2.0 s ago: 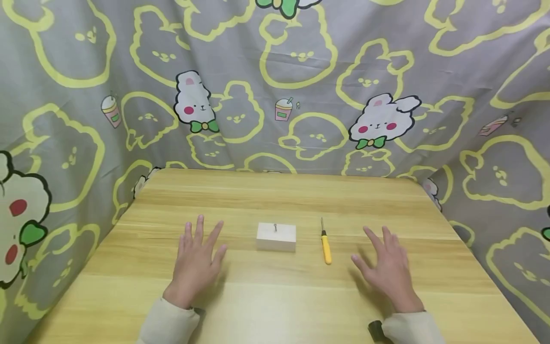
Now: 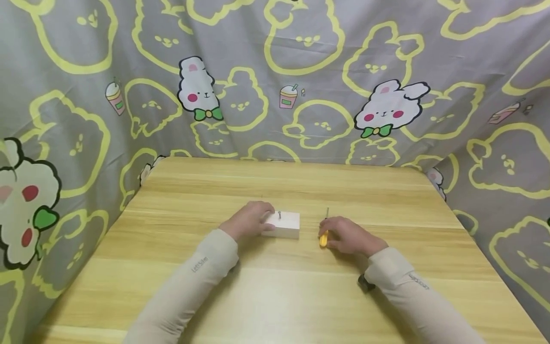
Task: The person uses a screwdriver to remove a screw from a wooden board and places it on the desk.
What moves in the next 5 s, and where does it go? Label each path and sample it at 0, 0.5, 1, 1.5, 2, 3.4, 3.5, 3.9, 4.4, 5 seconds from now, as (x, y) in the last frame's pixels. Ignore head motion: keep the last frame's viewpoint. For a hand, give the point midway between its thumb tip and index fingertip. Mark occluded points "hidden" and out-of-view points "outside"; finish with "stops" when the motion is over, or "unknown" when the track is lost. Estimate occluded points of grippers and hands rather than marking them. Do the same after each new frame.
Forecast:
yellow-handled screwdriver: (325, 232) (322, 231) (323, 221) (331, 196) (321, 179) (302, 176) (303, 176) (299, 176) (297, 176) (295, 177)
small dark screw: (280, 215) (279, 212) (283, 206) (290, 204) stops
pale wooden block: (282, 224) (282, 220) (286, 215) (291, 212) stops
left hand: (274, 222) (275, 219) (280, 212) (285, 210) stops
right hand: (324, 242) (321, 240) (322, 224) (331, 196) (327, 172) (304, 167) (305, 167) (300, 165) (296, 166) (291, 167)

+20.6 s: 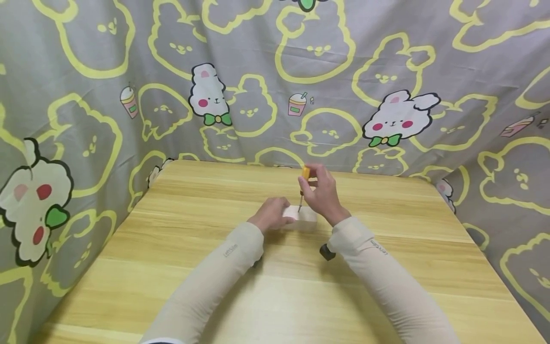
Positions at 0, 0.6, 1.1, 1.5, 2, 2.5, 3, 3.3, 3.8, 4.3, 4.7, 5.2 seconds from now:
yellow-handled screwdriver: (304, 183) (305, 183) (306, 182) (306, 183) (306, 183) (305, 183) (305, 181) (304, 182) (309, 182) (319, 182) (329, 183) (345, 194)
right hand: (303, 172) (303, 172) (307, 169) (302, 174) (307, 171) (301, 173) (302, 171) (302, 172) (308, 172) (318, 174) (328, 178) (342, 193)

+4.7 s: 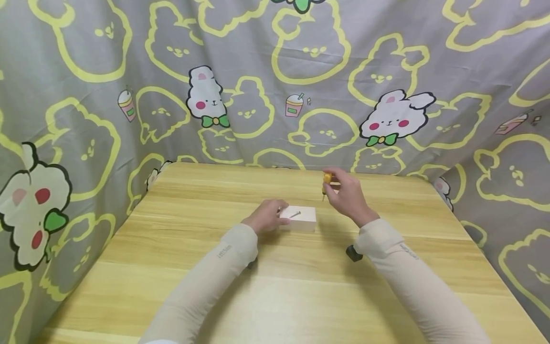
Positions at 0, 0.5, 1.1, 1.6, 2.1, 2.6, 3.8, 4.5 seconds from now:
yellow-handled screwdriver: (327, 183) (342, 193) (340, 208) (341, 210) (342, 211) (342, 213) (339, 218) (342, 218)
small dark screw: (296, 214) (298, 214) (298, 216) (292, 205) (278, 206) (263, 212) hidden hidden
left hand: (290, 215) (296, 210) (297, 217) (293, 207) (278, 208) (263, 212) (253, 221) (254, 223)
right hand: (326, 178) (340, 193) (338, 208) (340, 211) (340, 212) (342, 215) (336, 223) (340, 225)

